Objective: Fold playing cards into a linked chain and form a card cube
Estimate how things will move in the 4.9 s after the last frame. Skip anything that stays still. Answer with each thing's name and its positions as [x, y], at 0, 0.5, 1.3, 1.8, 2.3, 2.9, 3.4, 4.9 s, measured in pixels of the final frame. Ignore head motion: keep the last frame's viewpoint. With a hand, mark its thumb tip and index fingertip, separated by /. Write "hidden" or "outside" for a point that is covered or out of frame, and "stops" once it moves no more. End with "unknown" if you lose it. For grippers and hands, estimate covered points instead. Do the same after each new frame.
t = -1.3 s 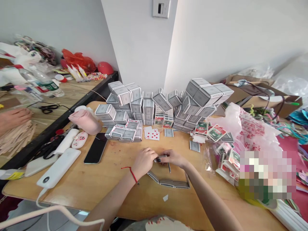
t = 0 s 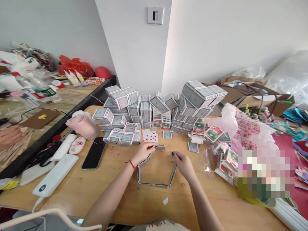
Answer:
linked chain of folded cards: [155, 184] [156, 182] [152, 183] [150, 186] [154, 179] [157, 175] [156, 178] [156, 183]
left hand: [155, 148]/[159, 146] [155, 149]/[158, 147] [155, 149]/[156, 147] [156, 148]/[157, 147] [148, 145]/[151, 145] [143, 146]/[150, 144] [143, 142]/[152, 149] [148, 145]/[158, 150]
right hand: [173, 154]/[170, 155] [174, 148]/[171, 151] [165, 148]/[163, 152] [161, 150]/[156, 151] [168, 150]/[166, 147] [176, 145]/[169, 143] [170, 147]/[163, 148] [165, 150]/[157, 148]

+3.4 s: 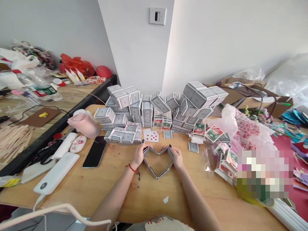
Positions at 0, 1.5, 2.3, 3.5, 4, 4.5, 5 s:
folded gray-backed card: [193, 147] [193, 147] [193, 147] [193, 147] [192, 146] [189, 147] [182, 145]
left hand: [144, 142]/[153, 148] [149, 145]/[158, 150] [141, 145]/[151, 147] [144, 148]/[148, 150] [152, 152]/[155, 149] [153, 146]/[155, 142] [153, 146]/[151, 138]
right hand: [171, 147]/[163, 147] [165, 149]/[158, 147] [169, 155]/[164, 150] [177, 143]/[176, 140] [186, 147]/[190, 144] [186, 147]/[194, 145] [181, 147]/[190, 142]

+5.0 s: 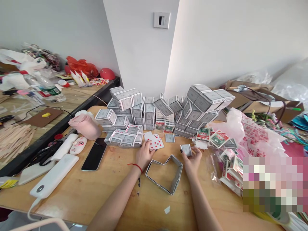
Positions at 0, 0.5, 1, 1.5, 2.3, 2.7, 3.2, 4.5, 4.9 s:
folded gray-backed card: [186, 150] [171, 148] stops
left hand: [154, 150]/[152, 141] [154, 151]/[154, 147] [153, 152]/[152, 142] [153, 152]/[154, 144] [156, 153]/[156, 148] stops
right hand: [184, 152]/[194, 147] [168, 149]/[171, 147] [171, 150]/[172, 148] stops

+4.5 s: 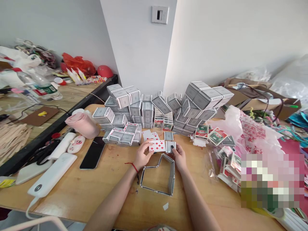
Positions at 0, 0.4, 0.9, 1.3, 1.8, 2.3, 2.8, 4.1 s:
folded gray-backed card: [171, 147] [170, 147] [173, 145] [177, 142] stops
partial cube of folded cards: [132, 128] [132, 128] [132, 128] [132, 128] [136, 129] [128, 125] [167, 156] [173, 169]
left hand: [153, 152]/[154, 146] [154, 152]/[155, 146] [153, 150]/[154, 143] [152, 148]/[155, 144] [135, 127]/[135, 132] [122, 122]/[124, 123] [165, 154]/[165, 157] [154, 165]/[167, 158]
right hand: [172, 147]/[172, 144] [172, 148]/[172, 144] [175, 147]/[177, 141] [178, 150]/[181, 143] [179, 151]/[178, 147] [179, 148]/[183, 144] [172, 169]/[165, 148] [171, 182]/[177, 163]

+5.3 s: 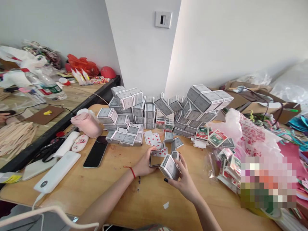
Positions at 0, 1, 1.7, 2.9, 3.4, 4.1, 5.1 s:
linked chain of folded cards: [156, 162] [157, 163] [162, 165] [164, 165] stops
partial cube of folded cards: [170, 167] [165, 154] [166, 150] [169, 153] [169, 153] stops
left hand: [158, 168]/[158, 149] [158, 170]/[158, 148] [158, 158]/[157, 143] [156, 163]/[156, 152] [156, 162]/[157, 153] [154, 163]/[156, 154] [155, 164]/[155, 155]
right hand: [169, 179]/[171, 161] [170, 165]/[165, 149] [168, 159]/[180, 134] [172, 161]/[172, 153] [172, 160]/[173, 154] [175, 163]/[172, 157] [178, 163]/[174, 159]

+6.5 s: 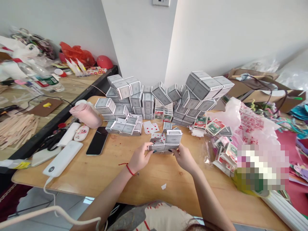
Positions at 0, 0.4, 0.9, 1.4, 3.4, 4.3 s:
linked chain of folded cards: [162, 152] [162, 152] [161, 152] [161, 152] [160, 137] [162, 137]
partial cube of folded cards: [167, 142] [166, 143] [166, 143] [166, 143] [170, 139] [178, 139]
left hand: [152, 152]/[153, 145] [151, 152]/[152, 144] [151, 151]/[152, 145] [153, 149]/[152, 145] [157, 151]/[158, 141] [161, 151]/[160, 141]

